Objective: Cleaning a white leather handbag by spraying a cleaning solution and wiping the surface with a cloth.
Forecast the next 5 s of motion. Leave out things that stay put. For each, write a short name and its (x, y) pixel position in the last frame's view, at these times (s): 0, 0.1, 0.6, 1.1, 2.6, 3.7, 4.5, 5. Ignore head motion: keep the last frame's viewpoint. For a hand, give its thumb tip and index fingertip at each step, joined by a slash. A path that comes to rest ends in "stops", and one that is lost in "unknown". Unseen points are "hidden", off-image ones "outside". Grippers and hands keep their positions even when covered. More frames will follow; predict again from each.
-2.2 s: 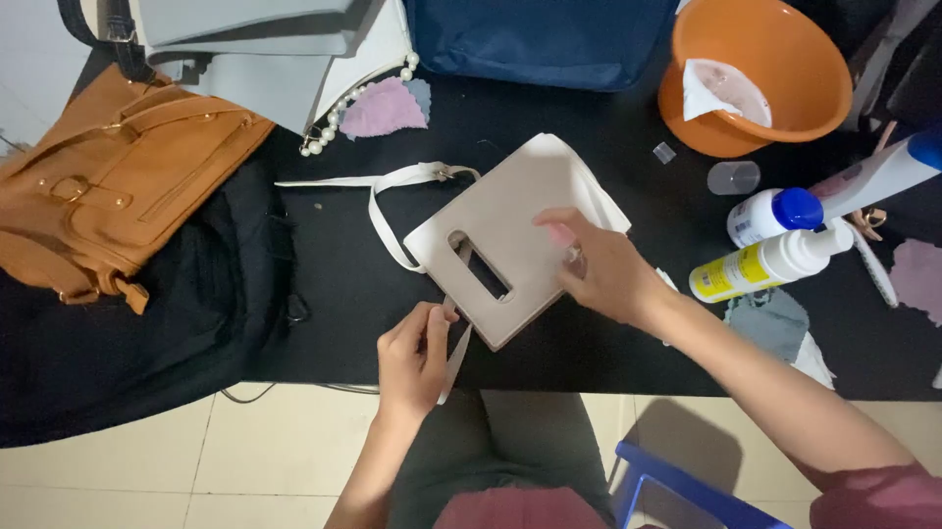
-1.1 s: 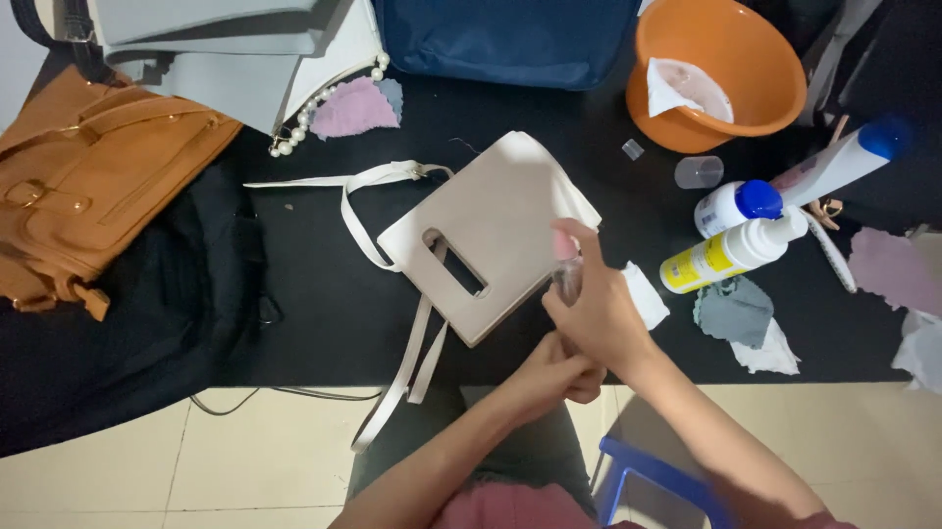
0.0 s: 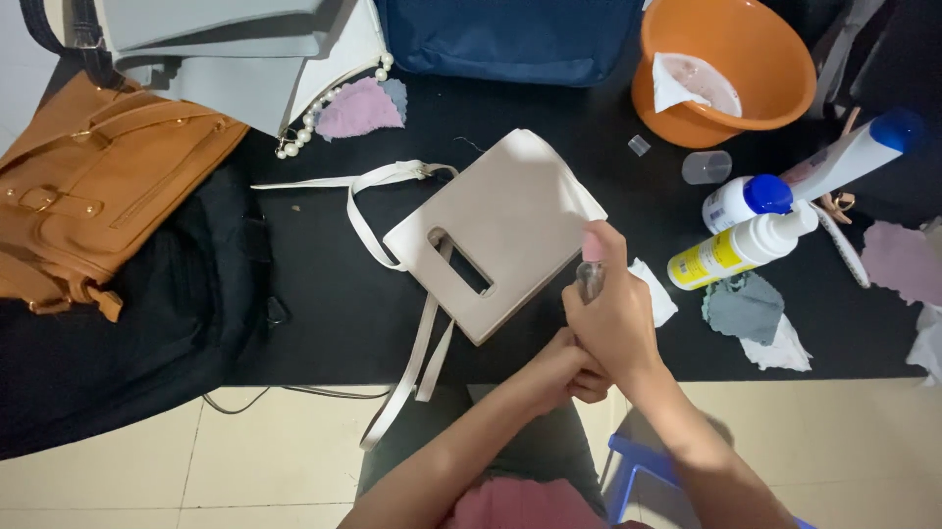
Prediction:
clear spray bottle with pink nozzle: (590, 275) (592, 270) (595, 258) (529, 253) (645, 194) stops
white wiping cloth: (652, 295) (652, 295) (652, 295) (652, 295) (652, 295) (536, 198) (482, 210) (495, 212)
left hand: (610, 376)/(627, 355) (609, 374)/(622, 355) (613, 361)/(614, 347) (598, 353)/(597, 334) (413, 332)/(431, 328) (421, 278)/(416, 276) (425, 276)/(427, 297) (428, 272)/(429, 295)
right hand: (578, 295)/(584, 228) (580, 290)/(590, 220) (579, 270)/(592, 206) (525, 267)/(502, 203) (634, 177)/(725, 131) (510, 206)/(506, 170) (482, 264)/(471, 214) (492, 260)/(477, 216)

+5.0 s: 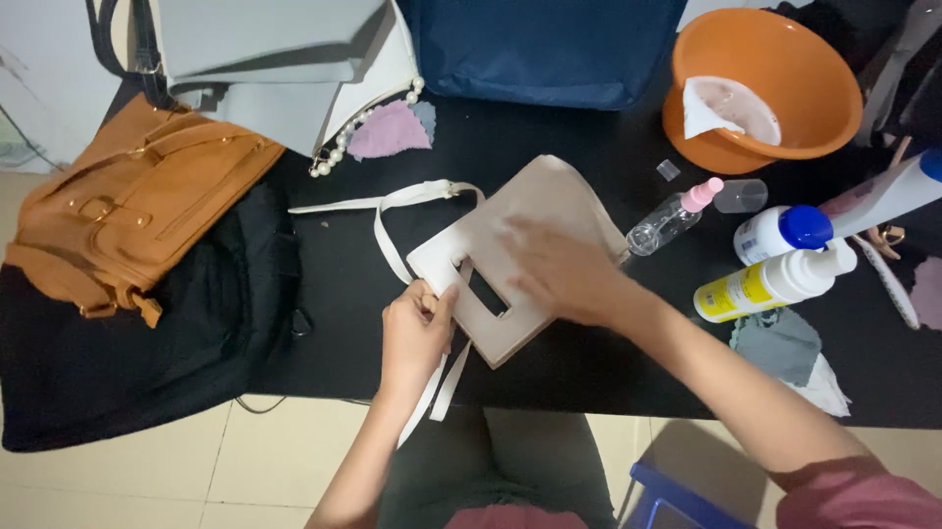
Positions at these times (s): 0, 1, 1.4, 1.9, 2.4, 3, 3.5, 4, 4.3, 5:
white wiping cloth: (512, 237) (503, 293) (538, 247) (529, 254) (490, 223) (478, 230) (467, 246) (437, 254) (447, 205) (592, 259)
left hand: (447, 289)/(447, 312) (453, 289)/(449, 315) (469, 296)/(454, 298) (489, 289)/(468, 265) (470, 294)/(463, 265) (481, 297)/(475, 266) (473, 294)/(466, 268) (471, 296)/(466, 268) (475, 292)/(472, 261) (472, 293)/(471, 260)
right hand: (510, 281)/(498, 236) (500, 378)/(486, 305) (518, 322)/(519, 264) (513, 326)/(510, 270) (476, 297)/(469, 237) (482, 268)/(465, 233) (479, 291)/(453, 259) (455, 302)/(423, 274) (463, 249)/(443, 224) (577, 298)/(580, 255)

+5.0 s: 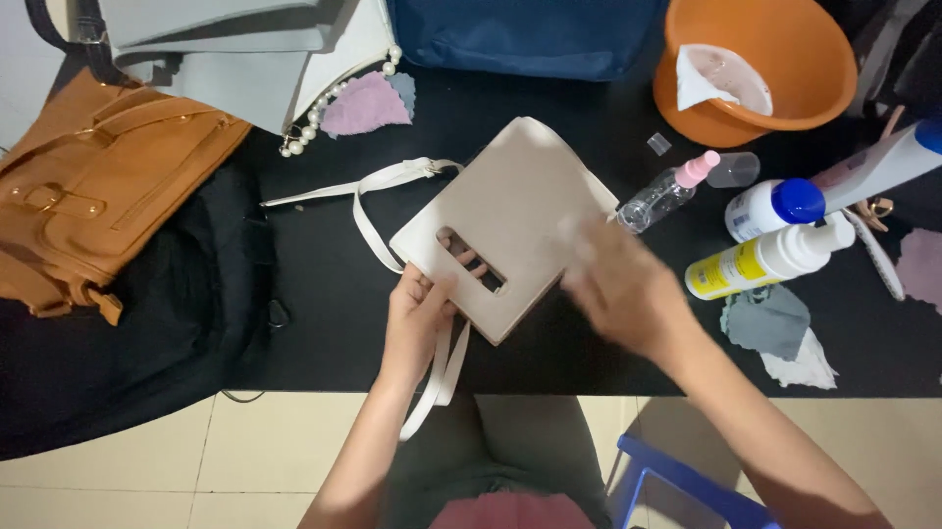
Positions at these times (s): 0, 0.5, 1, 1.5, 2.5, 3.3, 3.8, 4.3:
clear spray bottle with pink nozzle: (664, 195) (664, 195) (664, 195) (664, 195) (664, 195) (567, 216) (562, 217) (570, 223)
white wiping cloth: (583, 240) (561, 246) (548, 267) (529, 197) (594, 303) stops
right hand: (567, 280)/(571, 235) (538, 301)/(543, 251) (545, 302)/(539, 263) (519, 244)/(510, 205) (681, 227)/(720, 205) (550, 232)/(543, 165) (548, 230)/(544, 173) (553, 236)/(547, 177)

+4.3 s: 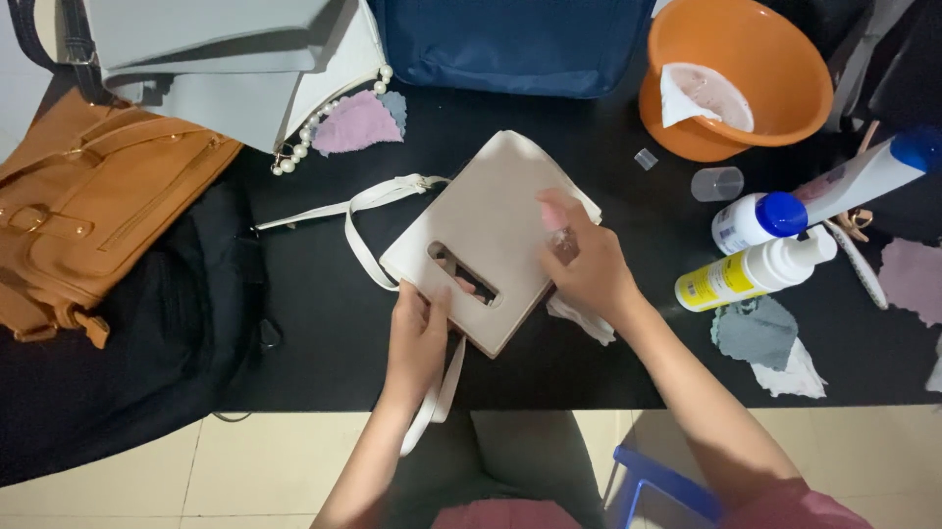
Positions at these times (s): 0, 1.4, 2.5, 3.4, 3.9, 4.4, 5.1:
clear spray bottle with pink nozzle: (561, 238) (553, 256) (672, 218) stops
white wiping cloth: (581, 319) (581, 319) (581, 319) (531, 197) (496, 147) (500, 137) (471, 331)
left hand: (442, 286)/(443, 273) (444, 288)/(444, 273) (443, 290)/(446, 277) (446, 288)/(443, 270) (442, 288)/(445, 280) (438, 289)/(441, 276) (408, 268)/(451, 261)
right hand: (544, 251)/(537, 194) (528, 261)/(525, 217) (654, 202)/(752, 167) (505, 248)/(500, 206) (468, 208)/(472, 148) (466, 198)/(479, 130) (489, 408)/(451, 345)

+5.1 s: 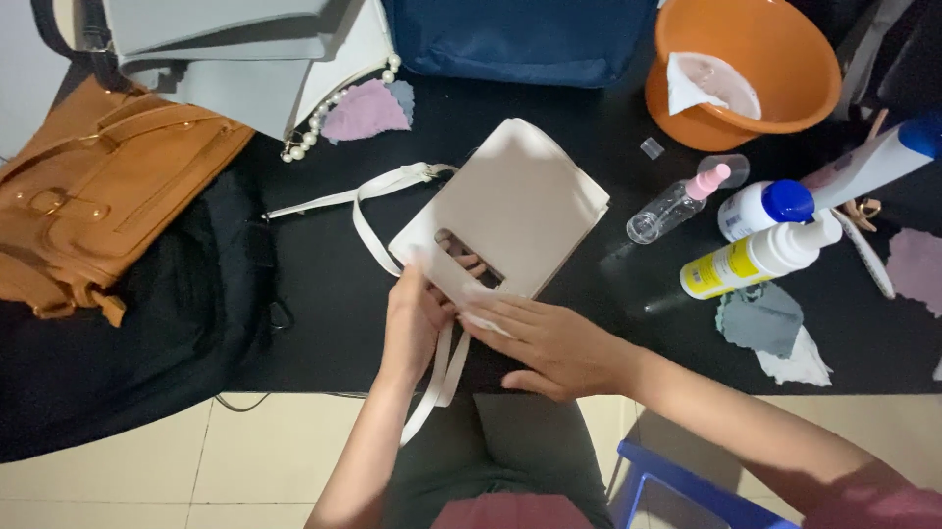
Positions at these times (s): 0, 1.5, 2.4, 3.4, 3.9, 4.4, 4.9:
white wiping cloth: (480, 313) (489, 248) (477, 155) (516, 162) (509, 129) (484, 126) (505, 134)
left hand: (418, 252)/(460, 247) (452, 268)/(454, 256) stops
right hand: (497, 390)/(460, 328) (485, 324)/(472, 250) (471, 219)/(460, 166) (492, 229)/(493, 165) (472, 180)/(487, 124) (471, 177)/(467, 143) (492, 190)/(487, 135)

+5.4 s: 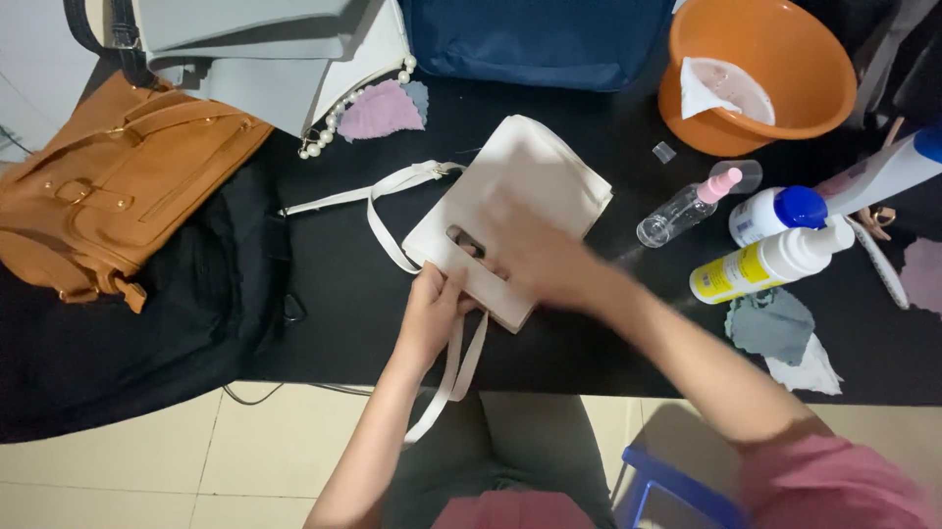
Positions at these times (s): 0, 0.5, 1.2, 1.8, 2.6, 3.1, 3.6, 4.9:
white wiping cloth: (515, 195) (509, 261) (471, 224) (513, 128) (502, 141) (430, 246) (546, 196) (515, 165)
left hand: (460, 269)/(467, 253) (463, 271)/(472, 253) (460, 266)/(465, 258) (460, 268)/(470, 255) (460, 267)/(468, 254) (375, 264)/(472, 261) (461, 265)/(474, 249) (434, 250)/(471, 252)
right hand: (487, 263)/(474, 212) (527, 312)/(499, 268) (473, 279)/(456, 229) (489, 183)/(495, 138) (488, 217)/(465, 185) (455, 283)/(413, 261) (528, 256)/(525, 198) (505, 183)/(505, 169)

